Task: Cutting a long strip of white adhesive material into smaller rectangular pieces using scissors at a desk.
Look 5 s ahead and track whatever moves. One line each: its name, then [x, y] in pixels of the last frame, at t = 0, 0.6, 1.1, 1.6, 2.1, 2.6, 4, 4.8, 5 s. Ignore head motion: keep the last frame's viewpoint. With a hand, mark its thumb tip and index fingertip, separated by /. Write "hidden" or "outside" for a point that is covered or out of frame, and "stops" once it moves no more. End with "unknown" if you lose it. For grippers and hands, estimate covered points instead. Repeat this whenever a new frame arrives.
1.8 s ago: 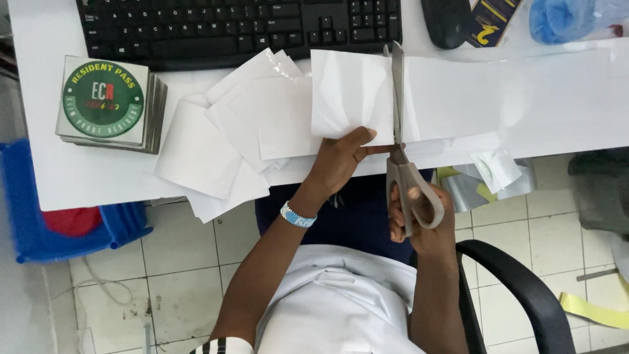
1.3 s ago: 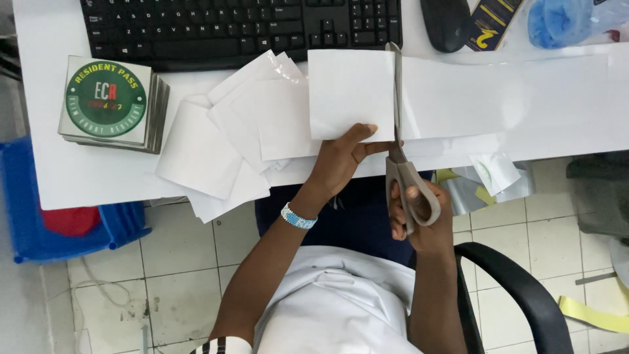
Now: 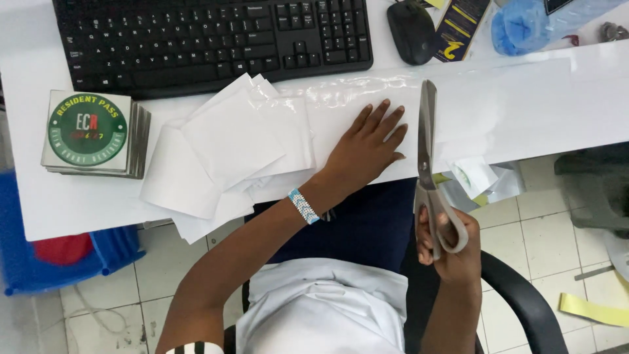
grey-handled scissors: [427, 179] [430, 235] [432, 234] [421, 236] [392, 236] [384, 211] [381, 209] stops
long white adhesive strip: [437, 106] [440, 105] [443, 106] [436, 109] [404, 110] [398, 113] [389, 118] stops
left hand: [400, 155]/[404, 127] [365, 146]/[383, 128] [374, 155]/[388, 127] [358, 140]/[384, 121] [328, 144]/[348, 131] [327, 149]/[343, 142] [316, 160]/[265, 134] [362, 144]/[358, 162] [363, 145]/[355, 162]
right hand: [439, 213]/[420, 220] [446, 272]/[434, 282] [453, 274]/[434, 279] [438, 273]/[422, 281] [420, 278]/[394, 280] [406, 255]/[382, 258] [409, 256]/[384, 260] [400, 257]/[377, 259] [394, 256]/[374, 257]

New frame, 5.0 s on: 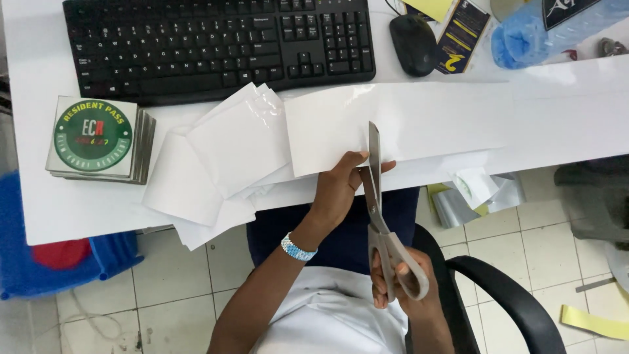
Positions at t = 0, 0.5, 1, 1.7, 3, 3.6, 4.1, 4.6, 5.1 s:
grey-handled scissors: [378, 218] [375, 217] [373, 217] [373, 217] [372, 189] stops
long white adhesive strip: [395, 123] [395, 123] [394, 123] [394, 123] [436, 126] stops
left hand: [365, 152]/[357, 169] [363, 152]/[348, 172] [361, 152]/[357, 164] [359, 152]/[352, 168] [363, 160]/[375, 165] [363, 158]/[373, 167] stops
right hand: [395, 264]/[374, 265] [386, 263]/[373, 265] [385, 262]/[371, 266] [382, 261]/[373, 265] [390, 233]/[363, 237] [379, 229]/[367, 238] stops

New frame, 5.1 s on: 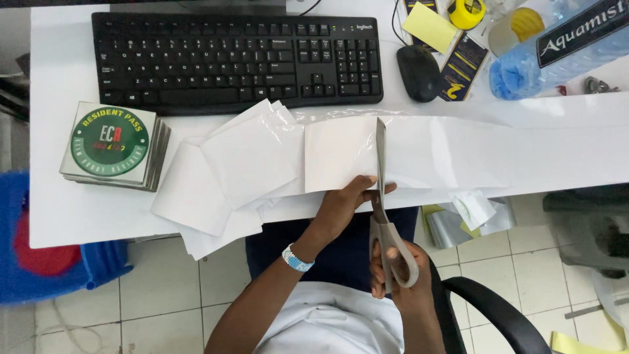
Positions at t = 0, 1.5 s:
right hand: [384, 248]/[375, 257] [387, 236]/[379, 245]

